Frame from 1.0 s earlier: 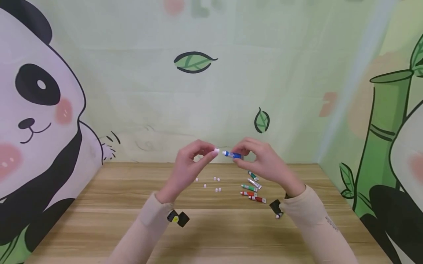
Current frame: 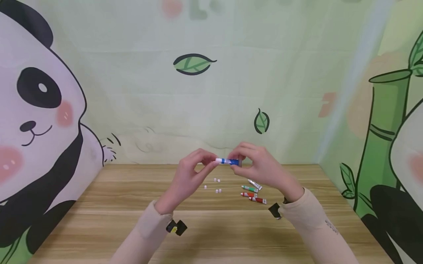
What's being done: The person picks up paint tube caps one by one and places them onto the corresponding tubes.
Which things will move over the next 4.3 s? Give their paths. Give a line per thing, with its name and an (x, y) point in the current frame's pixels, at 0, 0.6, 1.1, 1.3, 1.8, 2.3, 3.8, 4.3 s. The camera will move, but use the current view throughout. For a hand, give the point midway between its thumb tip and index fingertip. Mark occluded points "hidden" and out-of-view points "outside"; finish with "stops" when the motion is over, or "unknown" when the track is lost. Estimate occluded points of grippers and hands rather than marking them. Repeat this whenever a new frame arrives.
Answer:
bright blue paint tube: (229, 161) (228, 166) (227, 168) (227, 168) (227, 169) (226, 170) (226, 173) (226, 173)
small white tube cap: (217, 160) (216, 165) (214, 167) (214, 167) (214, 168) (214, 169) (213, 172) (213, 173)
left hand: (215, 160) (214, 164) (211, 166) (212, 167) (210, 168) (212, 169) stops
right hand: (226, 163) (225, 166) (223, 169) (223, 169) (222, 170) (222, 169) (222, 172) (222, 173)

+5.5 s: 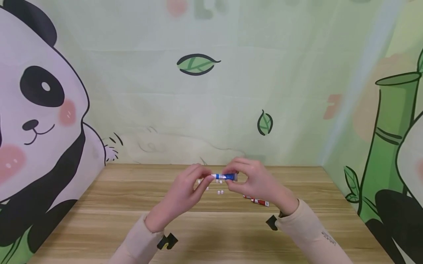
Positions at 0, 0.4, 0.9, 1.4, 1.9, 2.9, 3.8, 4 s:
bright blue paint tube: (226, 177) (226, 175) (226, 174) (225, 169) (222, 166) (183, 156) (184, 169) (184, 171)
small white tube cap: (213, 176) (213, 174) (214, 173) (211, 168) (208, 164) (172, 156) (175, 167) (175, 169)
left hand: (212, 174) (212, 173) (212, 172) (210, 167) (207, 164) (174, 156) (177, 165) (177, 167)
right hand: (222, 176) (222, 174) (222, 173) (232, 167) (237, 169) (244, 172) stops

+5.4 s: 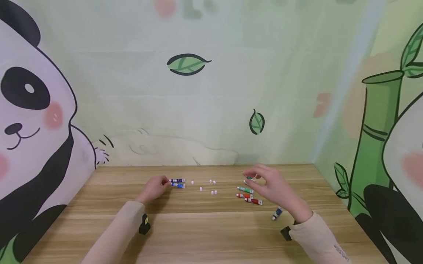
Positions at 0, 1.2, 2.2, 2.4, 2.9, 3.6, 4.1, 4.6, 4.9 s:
left hand: (172, 180) (171, 181) (170, 181) (170, 182) (169, 184) (171, 189) (171, 193) stops
right hand: (239, 176) (239, 179) (241, 180) (241, 180) (247, 181) (256, 187) (261, 198) (264, 203) (268, 209)

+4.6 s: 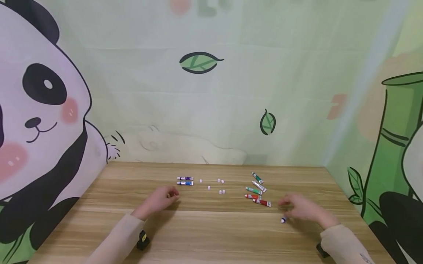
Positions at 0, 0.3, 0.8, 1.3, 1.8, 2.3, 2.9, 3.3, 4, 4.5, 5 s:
left hand: (179, 191) (179, 192) (179, 192) (180, 192) (188, 189) (195, 181) (196, 176) (199, 177) (200, 178) stops

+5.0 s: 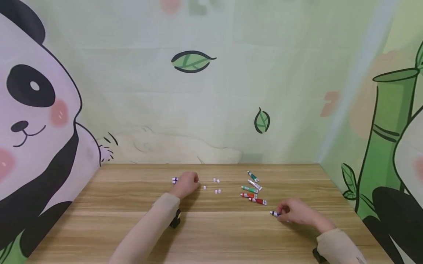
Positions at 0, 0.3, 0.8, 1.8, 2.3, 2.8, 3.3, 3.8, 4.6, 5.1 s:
dark navy paint tube: (278, 214) (278, 214) (277, 214) (278, 214) (276, 212) (265, 188) (248, 182) (233, 186) (225, 193) (226, 194)
small white tube cap: (198, 181) (198, 181) (195, 172) (180, 132) (186, 142) (189, 156) (201, 171) (207, 181) (213, 192) (214, 193)
left hand: (197, 179) (197, 178) (195, 169) (181, 133) (185, 143) (189, 155) (200, 170) (206, 177) (211, 187) (213, 189)
right hand: (270, 211) (270, 210) (270, 211) (269, 211) (268, 208) (255, 186) (241, 182) (227, 185) (219, 191) (221, 192)

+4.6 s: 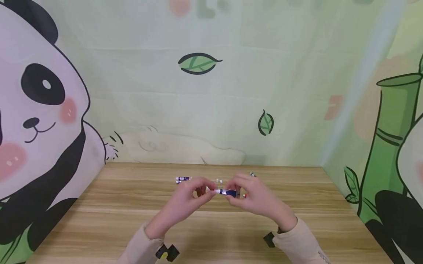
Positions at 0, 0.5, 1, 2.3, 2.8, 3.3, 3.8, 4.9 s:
dark navy paint tube: (229, 192) (230, 193) (230, 194) (230, 195) (229, 196) (228, 196) (227, 194) (221, 187)
small white tube cap: (217, 191) (218, 192) (218, 192) (219, 193) (218, 194) (216, 194) (215, 192) (208, 186)

